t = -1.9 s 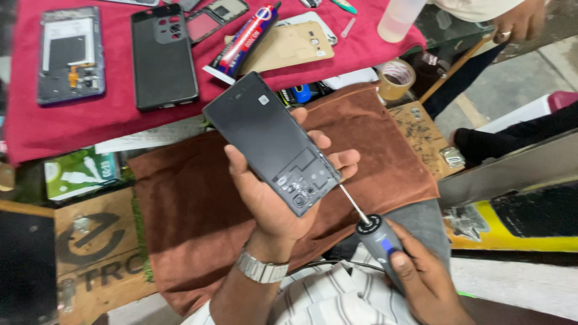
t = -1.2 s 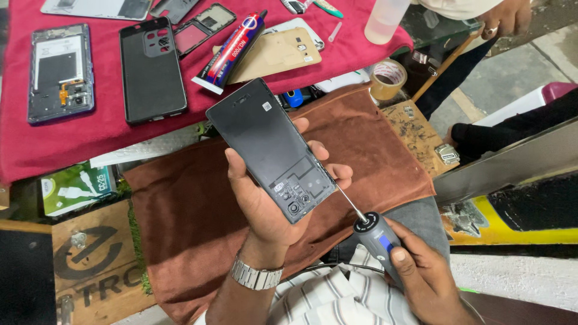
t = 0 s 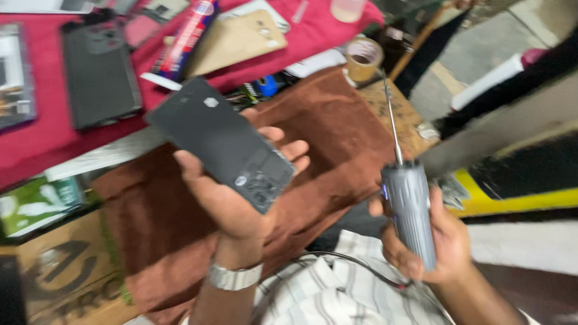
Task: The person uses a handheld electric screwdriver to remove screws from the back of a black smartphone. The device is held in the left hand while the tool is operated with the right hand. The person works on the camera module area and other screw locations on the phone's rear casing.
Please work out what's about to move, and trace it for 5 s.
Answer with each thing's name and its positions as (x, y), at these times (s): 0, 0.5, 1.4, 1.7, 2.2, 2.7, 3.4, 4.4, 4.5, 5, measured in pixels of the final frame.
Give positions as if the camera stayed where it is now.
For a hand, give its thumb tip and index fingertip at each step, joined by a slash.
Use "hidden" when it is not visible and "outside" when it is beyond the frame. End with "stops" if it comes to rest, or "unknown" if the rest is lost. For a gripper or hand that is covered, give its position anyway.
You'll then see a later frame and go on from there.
black smartphone without back cover: (221, 144) (233, 144) (250, 147) (249, 150) (238, 147) (233, 146) (239, 147) (247, 146) (248, 145) (255, 147)
gray electric screwdriver with blue button: (408, 206) (405, 199) (358, 227) stops
left hand: (171, 156)/(251, 114) (183, 155)/(267, 120) (200, 158)/(290, 134) (199, 161)/(288, 136) (188, 162)/(278, 132) (183, 164)/(271, 131) (191, 161)/(276, 133) (198, 155)/(285, 135) (198, 154)/(286, 137) (206, 149)/(288, 134)
right hand: (443, 187)/(382, 177) (439, 193)/(393, 171) (365, 237)/(359, 203) stops

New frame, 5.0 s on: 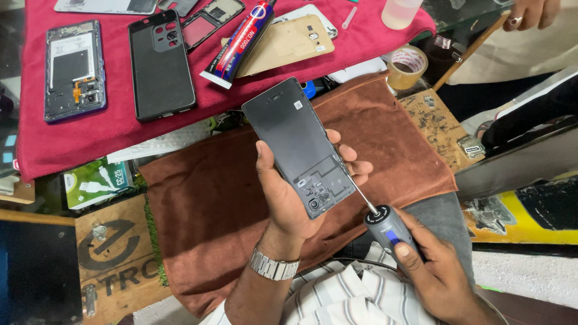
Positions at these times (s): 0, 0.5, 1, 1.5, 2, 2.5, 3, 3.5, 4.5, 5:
black smartphone without back cover: (299, 147) (302, 148) (305, 148) (305, 148) (305, 148) (315, 150) (317, 151) (315, 150) (325, 153) (332, 156)
gray electric screwdriver with blue button: (391, 235) (391, 233) (390, 232) (391, 231) (388, 229) (394, 228) (394, 228) (393, 229) (397, 222) (400, 221)
left hand: (252, 145)/(332, 137) (256, 142)/(338, 140) (259, 139)/(340, 139) (259, 139)/(336, 135) (261, 143)/(340, 138) (269, 141)/(350, 143) (273, 144)/(352, 145) (271, 146)/(350, 143) (283, 145)/(359, 145) (290, 147)/(365, 146)
right hand: (399, 245)/(393, 212) (399, 242)/(394, 208) (397, 241)/(393, 208) (401, 241)/(393, 208) (396, 239)/(389, 207) (402, 239)/(395, 206) (401, 238)/(396, 206) (401, 240)/(396, 205) (403, 234)/(400, 199) (404, 232)/(402, 198)

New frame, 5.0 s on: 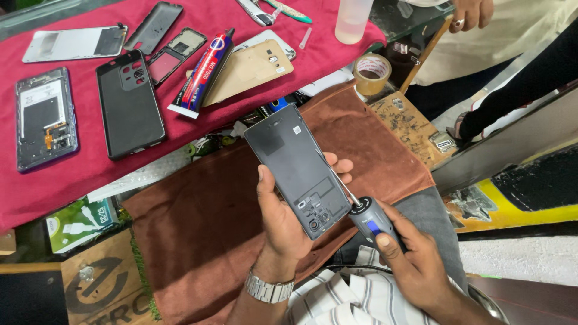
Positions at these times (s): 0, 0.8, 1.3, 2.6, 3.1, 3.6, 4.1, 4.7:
black smartphone without back cover: (298, 172) (296, 173) (290, 172) (226, 171) (232, 166) (239, 166) (246, 165) (249, 167)
gray electric screwdriver with blue button: (376, 225) (375, 225) (372, 228) (365, 235) stops
left hand: (257, 167)/(328, 157) (259, 176)/(326, 153) (254, 178)/(307, 147) (183, 190)/(249, 141) (187, 183)/(260, 144) (190, 176)/(268, 144) (199, 170)/(277, 147) (202, 172)/(279, 147)
right hand: (379, 236)/(375, 202) (378, 236)/(374, 203) (376, 237)/(372, 206) (369, 245)/(371, 210) (368, 245)/(372, 207) (373, 249)/(373, 212) (373, 247)/(372, 211) (368, 248)/(369, 210)

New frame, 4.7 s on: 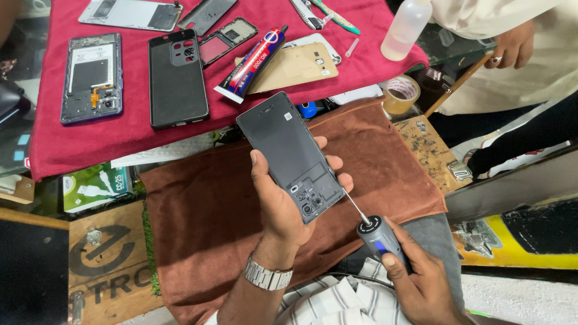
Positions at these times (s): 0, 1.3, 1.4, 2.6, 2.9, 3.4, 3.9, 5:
black smartphone without back cover: (290, 157) (289, 198) (290, 200) (298, 202) (293, 193) (285, 184) (276, 170) (240, 156)
gray electric screwdriver with blue button: (382, 244) (385, 247) (384, 248) (385, 245) (384, 244) (381, 245) (373, 249) (364, 264)
left hand: (247, 153)/(320, 143) (356, 190)/(309, 151) (358, 190)/(311, 152) (367, 198)/(331, 156) (357, 201)/(327, 151) (309, 183)/(317, 149) (249, 175)/(307, 148) (208, 175)/(284, 127)
right hand: (385, 257)/(389, 221) (399, 256)/(378, 227) (399, 256)/(378, 227) (396, 252)/(381, 225) (392, 252)/(382, 225) (388, 256)/(380, 226) (380, 260)/(373, 228) (373, 275)/(365, 240)

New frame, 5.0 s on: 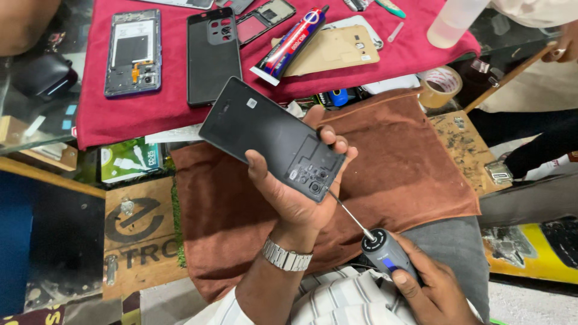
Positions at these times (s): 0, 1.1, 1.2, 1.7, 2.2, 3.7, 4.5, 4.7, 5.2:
black smartphone without back cover: (272, 139) (257, 153) (256, 155) (256, 180) (265, 183) (343, 172) stops
gray electric screwdriver with blue button: (388, 259) (382, 261) (382, 262) (385, 259) (387, 252) (417, 247) (413, 267) (408, 268) (407, 271)
left hand: (240, 155)/(319, 111) (232, 167)/(291, 125) (231, 172)/(289, 127) (253, 188)/(280, 136) (272, 185)/(283, 135) (385, 172)/(396, 170) (371, 172)/(376, 168) (363, 166)/(369, 163) (336, 152)/(344, 153)
right hand: (397, 271)/(391, 235) (386, 274)/(387, 238) (387, 274)/(388, 238) (390, 269)/(389, 233) (396, 266)/(395, 234) (399, 268)/(412, 226) (392, 286)/(418, 237) (392, 289)/(415, 242) (390, 293)/(409, 244)

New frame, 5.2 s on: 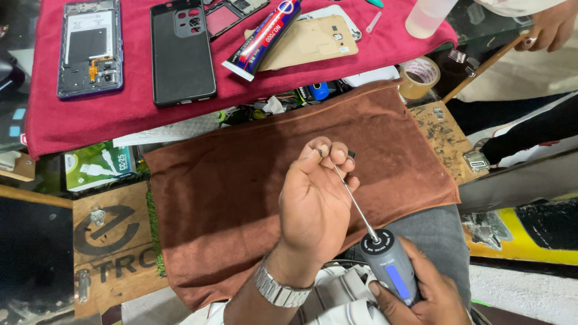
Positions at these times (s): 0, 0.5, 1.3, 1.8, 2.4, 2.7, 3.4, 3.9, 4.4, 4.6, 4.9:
black smartphone without back cover: (349, 155) (349, 155) (349, 155) (349, 155) (349, 155) (349, 155) (329, 179) (294, 141) (320, 162) (329, 165) (332, 169)
gray electric screwdriver with blue button: (390, 265) (398, 250) (395, 260) (386, 258) (383, 266) (378, 280) (372, 265) (388, 245) (391, 241) (388, 243) (392, 240)
left hand: (316, 149)/(324, 150) (353, 166)/(362, 161) (343, 174)/(356, 181) (327, 156)/(336, 164) (263, 125)/(273, 140) (378, 187)/(372, 172) (335, 174)/(323, 152) (249, 128)/(308, 100) (268, 142)/(351, 127) (275, 141)/(364, 134) (279, 143)/(369, 138)
right hand: (374, 287)/(392, 237) (379, 270)/(399, 225) (384, 292)/(388, 243) (375, 288)/(384, 236) (376, 295)/(382, 242) (369, 308)/(371, 252) (385, 284)/(378, 241) (393, 263)/(391, 229) (396, 256)/(392, 227) (393, 260)/(393, 225) (397, 252)/(395, 221)

